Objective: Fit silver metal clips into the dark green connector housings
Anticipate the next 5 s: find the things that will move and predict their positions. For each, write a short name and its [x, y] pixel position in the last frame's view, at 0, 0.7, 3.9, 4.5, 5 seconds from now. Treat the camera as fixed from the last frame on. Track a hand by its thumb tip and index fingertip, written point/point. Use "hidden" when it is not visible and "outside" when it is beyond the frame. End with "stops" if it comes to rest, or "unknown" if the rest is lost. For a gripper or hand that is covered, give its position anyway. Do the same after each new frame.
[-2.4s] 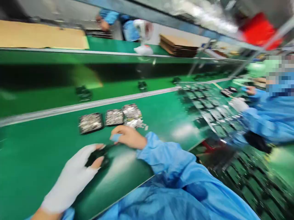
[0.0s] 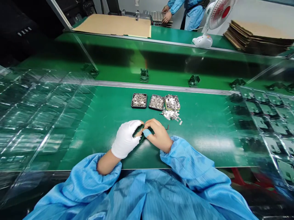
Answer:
right hand: [146, 130]/[144, 131] [164, 109]/[162, 110] unknown

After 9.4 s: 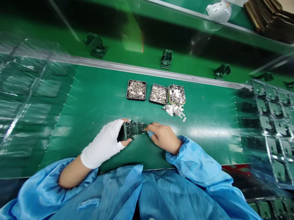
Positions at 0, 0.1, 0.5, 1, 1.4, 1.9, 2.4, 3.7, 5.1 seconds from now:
dark green connector housing: [133, 130] [133, 130] [133, 128] [137, 136] [144, 140] [146, 150] [142, 137] [140, 137] [141, 131]
black L-shaped hex key: [146, 129] [145, 130] [146, 124] [160, 116] stops
silver metal clip: [184, 119] [184, 119] [184, 119] [184, 119] [183, 118] [139, 129] [140, 127] [139, 128] hidden
left hand: [132, 138]/[129, 123] [132, 138]/[129, 123] [131, 136]/[128, 122] [137, 143]/[136, 120] [140, 146]/[143, 125] [146, 134]/[141, 133] [138, 128]/[142, 124] [137, 129]/[142, 126] [131, 134]/[128, 120]
right hand: [153, 134]/[144, 130] [152, 135]/[144, 132] [154, 129]/[144, 123] [143, 143]/[139, 142] [188, 121]/[183, 121] [143, 133]/[136, 131] [147, 128]/[144, 128] [144, 130]/[141, 131] [140, 138]/[142, 116]

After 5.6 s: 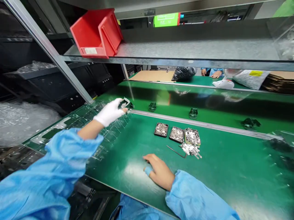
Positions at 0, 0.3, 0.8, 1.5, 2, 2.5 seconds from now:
dark green connector housing: [126, 105] [122, 91] [125, 99] stops
left hand: [126, 109]/[124, 102] [124, 96]/[120, 91] [127, 99]/[121, 97] [70, 119]/[71, 115] [50, 135]/[45, 134] unknown
right hand: [146, 170]/[143, 159] [147, 172]/[141, 166] [146, 167]/[143, 171] [149, 166]/[144, 170] stops

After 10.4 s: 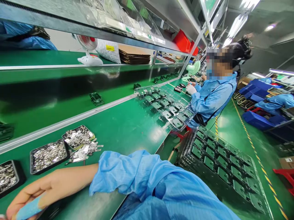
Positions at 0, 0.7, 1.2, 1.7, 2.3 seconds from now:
dark green connector housing: hidden [38, 207] outside outside outside

